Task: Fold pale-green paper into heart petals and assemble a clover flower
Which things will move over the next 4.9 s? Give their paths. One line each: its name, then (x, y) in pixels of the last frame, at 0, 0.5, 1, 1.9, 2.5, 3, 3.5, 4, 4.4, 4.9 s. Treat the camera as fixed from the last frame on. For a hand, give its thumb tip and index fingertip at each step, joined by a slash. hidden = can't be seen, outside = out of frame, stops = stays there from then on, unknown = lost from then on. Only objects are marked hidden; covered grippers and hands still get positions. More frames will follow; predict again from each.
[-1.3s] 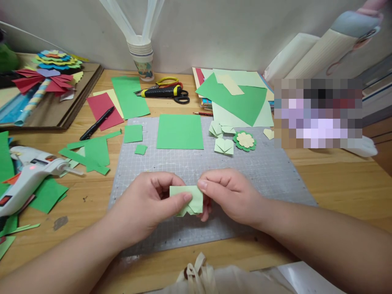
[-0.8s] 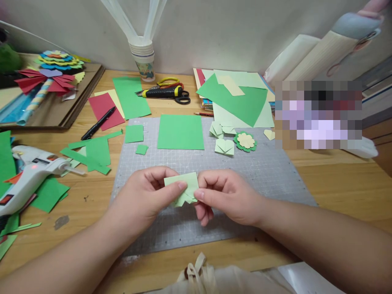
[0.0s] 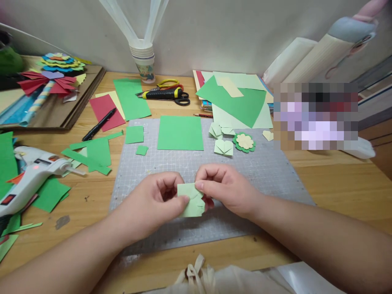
pale-green folded heart petal: (190, 199) (193, 199) (193, 204) (200, 189) (183, 172) (186, 179) (187, 186) (248, 114) (248, 115) (210, 157)
pale-green folded heart petal: (215, 131) (215, 131) (215, 131) (215, 131) (215, 131) (215, 131) (215, 131) (215, 131) (222, 129) (183, 149)
left hand: (192, 198)/(182, 202) (191, 192)/(186, 201) (184, 198)/(184, 205) (182, 192)/(193, 196) (188, 176)/(187, 180) (191, 183)/(183, 191) (187, 189)/(184, 198) (196, 159)/(196, 150) (223, 126)/(215, 128) (190, 152)/(182, 155)
right hand: (193, 185)/(201, 193) (196, 189)/(202, 198) (194, 198)/(201, 208) (198, 172)/(201, 184) (194, 177)/(198, 184) (197, 176)/(206, 187) (194, 186)/(193, 190) (255, 107)/(254, 114) (258, 110)/(254, 116) (213, 149)/(220, 159)

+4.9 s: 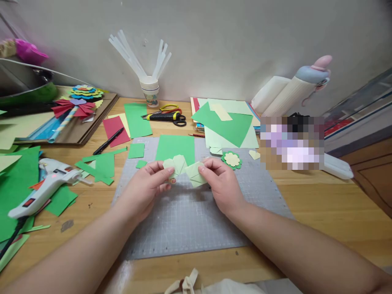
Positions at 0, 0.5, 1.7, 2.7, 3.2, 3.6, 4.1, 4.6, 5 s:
pale-green folded heart petal: (195, 173) (190, 179) (190, 184) (179, 167) (179, 166) (179, 166) stops
pale-green folded heart petal: (175, 166) (179, 181) (177, 185) (168, 174) (169, 176) (169, 175) (172, 179) stops
pale-green folded heart petal: (213, 164) (213, 164) (213, 164) (206, 172) (190, 175) (190, 183) (191, 173) stops
left hand: (179, 168)/(174, 171) (185, 172)/(184, 172) (186, 177)/(182, 183) (176, 162)/(172, 168) (177, 164)/(171, 168) stops
right hand: (198, 166)/(204, 175) (189, 171)/(196, 177) (187, 177)/(192, 182) (201, 176)/(201, 172) (189, 170)/(189, 175) (187, 172)/(191, 180) (191, 169)/(195, 163) (189, 170)/(194, 175) (190, 168)/(194, 171)

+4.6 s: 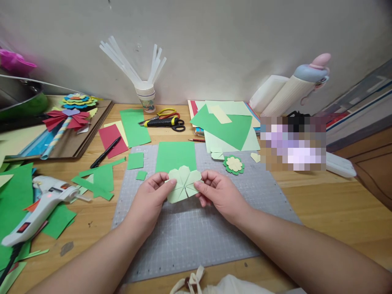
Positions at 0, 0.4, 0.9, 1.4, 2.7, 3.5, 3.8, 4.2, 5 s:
pale-green folded heart petal: (180, 175) (180, 175) (180, 181) (177, 187) (176, 185) (177, 188) (175, 178) (173, 185) (173, 188)
pale-green folded heart petal: (175, 193) (176, 193) (184, 200) (190, 205) (189, 201) (189, 207) (179, 199) (187, 201) (188, 201)
left hand: (180, 178)/(174, 181) (180, 178)/(174, 182) (189, 186)/(185, 186) (192, 194)/(191, 191) (191, 192)/(191, 189) (193, 191)/(190, 183) (186, 186)/(185, 185) (189, 189)/(189, 189) (192, 192)/(191, 192)
right hand: (192, 183)/(198, 187) (193, 180)/(197, 182) (195, 180)/(199, 182) (194, 183)/(196, 179) (190, 189)/(190, 191) (189, 191)/(188, 192) (186, 199)/(191, 202) (190, 192)/(195, 197) (194, 197)/(194, 203)

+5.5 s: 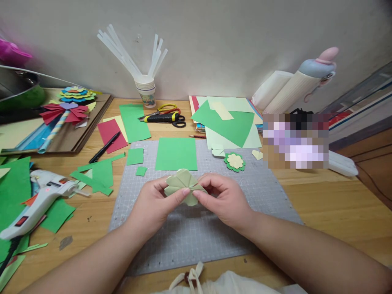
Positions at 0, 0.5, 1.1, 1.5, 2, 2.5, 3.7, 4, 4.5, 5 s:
pale-green folded heart petal: (172, 185) (172, 184) (168, 177) (164, 176) (165, 177) (160, 174) (167, 180) (170, 182) (171, 181) (169, 178)
pale-green folded heart petal: (190, 198) (191, 197) (186, 189) (184, 187) (184, 188) (180, 185) (184, 191) (187, 193) stops
pale-green folded heart petal: (187, 178) (188, 179) (180, 170) (176, 168) (176, 167) (171, 165) (179, 171) (182, 172) (182, 173) (179, 169)
pale-green folded heart petal: (218, 152) (218, 152) (216, 149) (200, 157) (187, 171) (188, 166) (190, 177) (193, 178) (195, 178) (191, 174)
left hand: (192, 190)/(193, 190) (190, 189)/(191, 189) (185, 179)/(185, 182) (182, 176)/(181, 177) (184, 179)/(183, 176) (177, 173)/(178, 170) (184, 182)/(183, 183) (187, 185)/(186, 187) (189, 185)/(189, 185) (187, 182)/(187, 181)
right hand: (193, 193)/(196, 196) (199, 175)/(198, 177) (216, 154)/(209, 144) (198, 159)/(197, 158) (191, 168)/(197, 167) (193, 170)/(199, 167) (193, 173)/(197, 182) (194, 173)/(198, 178) (191, 170)/(195, 172) (194, 166)/(199, 174)

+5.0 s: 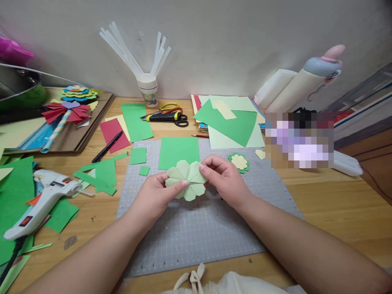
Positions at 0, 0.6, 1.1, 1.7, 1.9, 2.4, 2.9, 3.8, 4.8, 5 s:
pale-green folded heart petal: (197, 173) (196, 176) (196, 175) (195, 174) (195, 173) (195, 172) (194, 169) (194, 191) (195, 173) (195, 175)
left hand: (192, 181)/(192, 180) (192, 182)/(191, 181) (192, 181)/(191, 181) (191, 180)/(190, 182) (191, 180)/(189, 182) (191, 180)/(189, 182) (189, 177)/(186, 180) (176, 193)/(189, 191) (189, 179)/(188, 181) (191, 185)/(188, 185)
right hand: (199, 166)/(204, 174) (197, 170)/(203, 175) (197, 170)/(204, 176) (195, 171)/(205, 179) (196, 170)/(206, 180) (196, 170)/(205, 180) (194, 172)/(202, 184) (194, 188)/(194, 200) (189, 184)/(190, 189) (189, 184)/(186, 190)

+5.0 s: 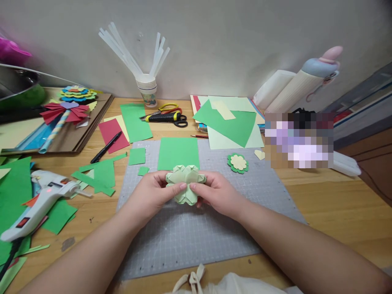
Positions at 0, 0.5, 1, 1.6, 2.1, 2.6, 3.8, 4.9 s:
pale-green folded heart petal: (176, 176) (175, 183) (173, 192) (173, 188) (175, 187) (175, 187) (170, 181) (176, 173)
pale-green folded heart petal: (186, 197) (189, 209) (194, 226) (195, 219) (196, 221) (196, 223) (192, 212) (186, 190)
pale-green folded heart petal: hidden hidden (186, 184) (186, 179) (188, 180) (188, 181) (185, 177) (187, 164)
pale-green folded heart petal: (194, 176) (193, 183) (203, 197) (204, 192) (204, 193) (204, 194) (198, 185) (201, 173)
left hand: (190, 185)/(187, 186) (186, 188)/(185, 193) (179, 192)/(173, 208) (179, 191)/(185, 210) (176, 193)/(186, 208) (175, 195)/(188, 206) (166, 201)/(184, 202) (163, 169)/(168, 156)
right hand: (188, 185)/(185, 191) (194, 193)/(191, 201) (202, 179)/(208, 207) (201, 179)/(208, 207) (201, 179)/(208, 208) (198, 180)/(207, 207) (196, 232)/(209, 189) (193, 178)/(195, 185)

